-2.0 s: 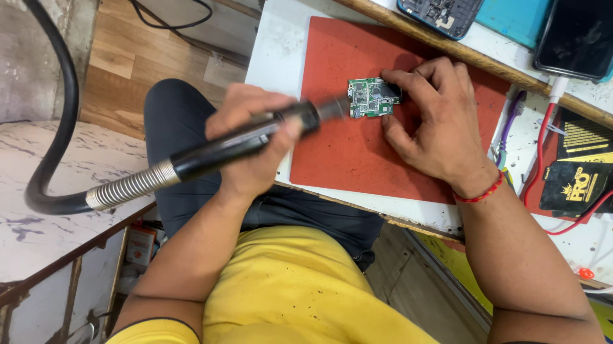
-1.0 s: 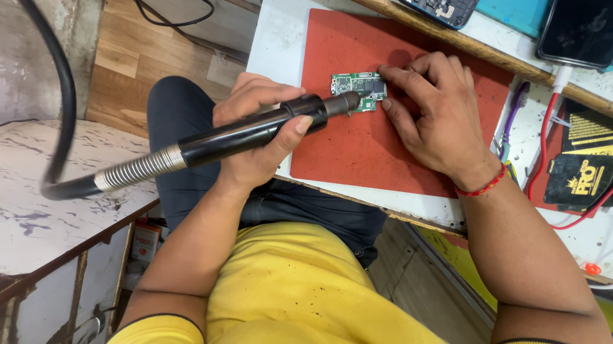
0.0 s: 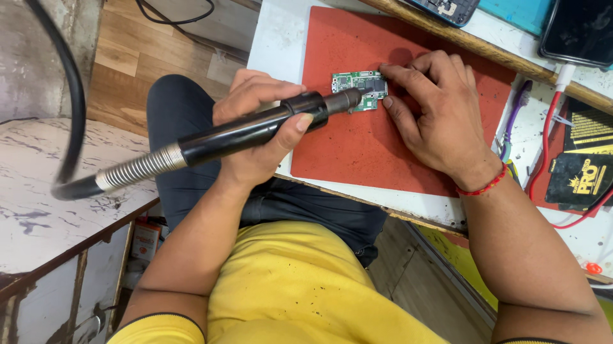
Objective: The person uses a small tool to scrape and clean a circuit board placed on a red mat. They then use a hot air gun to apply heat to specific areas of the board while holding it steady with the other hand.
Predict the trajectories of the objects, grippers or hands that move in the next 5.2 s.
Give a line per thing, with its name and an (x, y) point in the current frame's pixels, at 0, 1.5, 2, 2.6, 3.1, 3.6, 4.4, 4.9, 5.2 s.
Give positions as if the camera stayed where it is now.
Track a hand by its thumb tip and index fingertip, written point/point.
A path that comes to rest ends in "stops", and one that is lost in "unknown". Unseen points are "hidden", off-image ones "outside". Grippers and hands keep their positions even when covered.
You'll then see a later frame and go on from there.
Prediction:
small green circuit board: (359, 90) (355, 94) (360, 88) (377, 99) (373, 92) (371, 89) (366, 90) (373, 83) (373, 89)
left hand: (313, 125)/(300, 98) (313, 130)/(301, 101) (289, 111)/(280, 91) (310, 125)/(299, 107) (306, 121)/(295, 106) (310, 114)/(295, 100) (307, 128)/(295, 103) (299, 112)/(287, 87) (297, 110)/(287, 89)
right hand: (388, 101)/(385, 73) (379, 110)/(381, 77) (375, 107)/(390, 72) (391, 133)/(383, 69) (386, 124)/(386, 63) (382, 121)/(387, 59) (369, 127)/(384, 54) (365, 115)/(398, 51) (393, 109)/(379, 57)

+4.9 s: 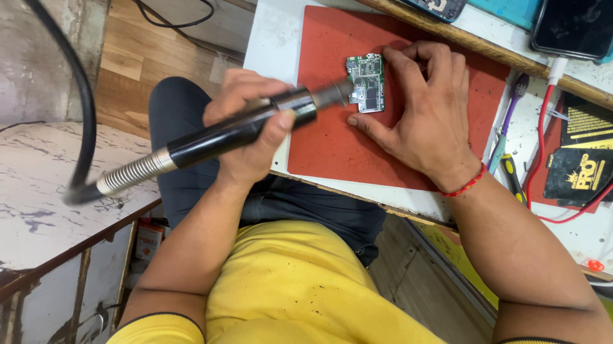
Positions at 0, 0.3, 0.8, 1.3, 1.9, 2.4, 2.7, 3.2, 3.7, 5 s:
small green circuit board: (367, 83) (366, 90) (356, 87) (350, 100) (356, 86) (364, 76) (361, 75) (363, 78) (365, 82) (364, 84)
left hand: (292, 111)/(280, 88) (290, 109)/(280, 90) (296, 109)/(283, 90) (298, 103)/(283, 84) (284, 101)/(274, 84) (288, 104)/(275, 84) (301, 127)/(287, 100) (300, 120)/(286, 96) (291, 117)/(277, 98) (293, 106)/(278, 86)
right hand: (360, 115)/(390, 52) (386, 109)/(371, 58) (383, 98)/(377, 65) (377, 102)/(371, 69) (383, 92)/(383, 63) (391, 87)/(392, 61) (374, 101)/(379, 62) (378, 102)/(383, 59) (379, 105)/(382, 60) (381, 110)/(386, 63)

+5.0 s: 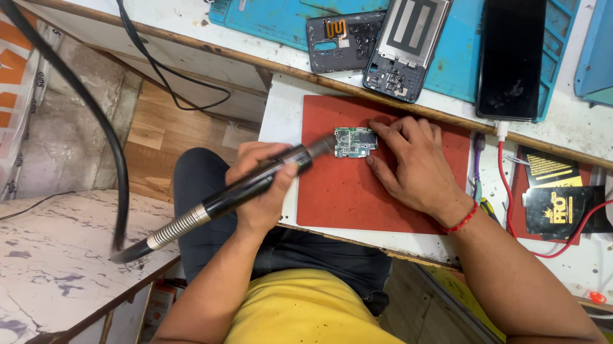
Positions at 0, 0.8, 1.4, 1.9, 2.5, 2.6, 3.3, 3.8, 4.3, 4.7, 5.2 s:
black hot air gun: (243, 189) (253, 201) (258, 197) (258, 200) (251, 189) (257, 201) (252, 195) stops
small green circuit board: (355, 141) (348, 152) (346, 154) (346, 152) (349, 150) (347, 149) (346, 148) (343, 150) (344, 147) (345, 145) (352, 137)
left hand: (298, 165)/(285, 150) (313, 185)/(300, 163) (316, 191)/(307, 168) (317, 192)/(305, 163) (305, 168)/(290, 151) (316, 191)/(304, 165) (312, 184)/(299, 162) (310, 186)/(299, 164) (310, 180)/(297, 158) (309, 188)/(297, 164) (307, 179)/(293, 160)
right hand: (372, 161)/(371, 125) (372, 161)/(367, 135) (370, 162)/(364, 138) (369, 162)/(365, 136) (370, 159)/(369, 134) (370, 158)/(368, 133) (369, 157)/(367, 133) (366, 158)/(365, 136) (366, 155)/(364, 131) (367, 153)/(364, 128) (357, 156)/(365, 123)

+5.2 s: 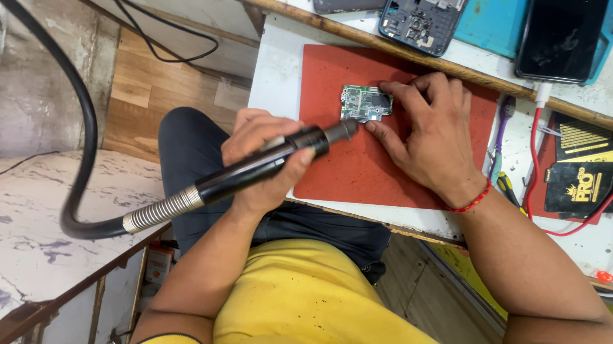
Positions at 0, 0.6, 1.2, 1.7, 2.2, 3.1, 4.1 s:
black hot air gun: (245, 172) (236, 163) (234, 159) (233, 158) (237, 159) (246, 160) (248, 166)
small green circuit board: (366, 103) (365, 109) (366, 104) (365, 109) (357, 107) (353, 122) (353, 117)
left hand: (313, 152)/(296, 129) (300, 143)/(284, 122) (296, 136)/(281, 117) (293, 127)/(278, 109) (304, 138)/(287, 115) (313, 142)/(294, 120) (318, 158)/(304, 131)
right hand: (371, 126)/(383, 86) (383, 129)/(379, 90) (383, 125)/(384, 86) (381, 130)/(381, 92) (384, 126)/(382, 92) (381, 128)/(374, 99) (380, 128)/(378, 99)

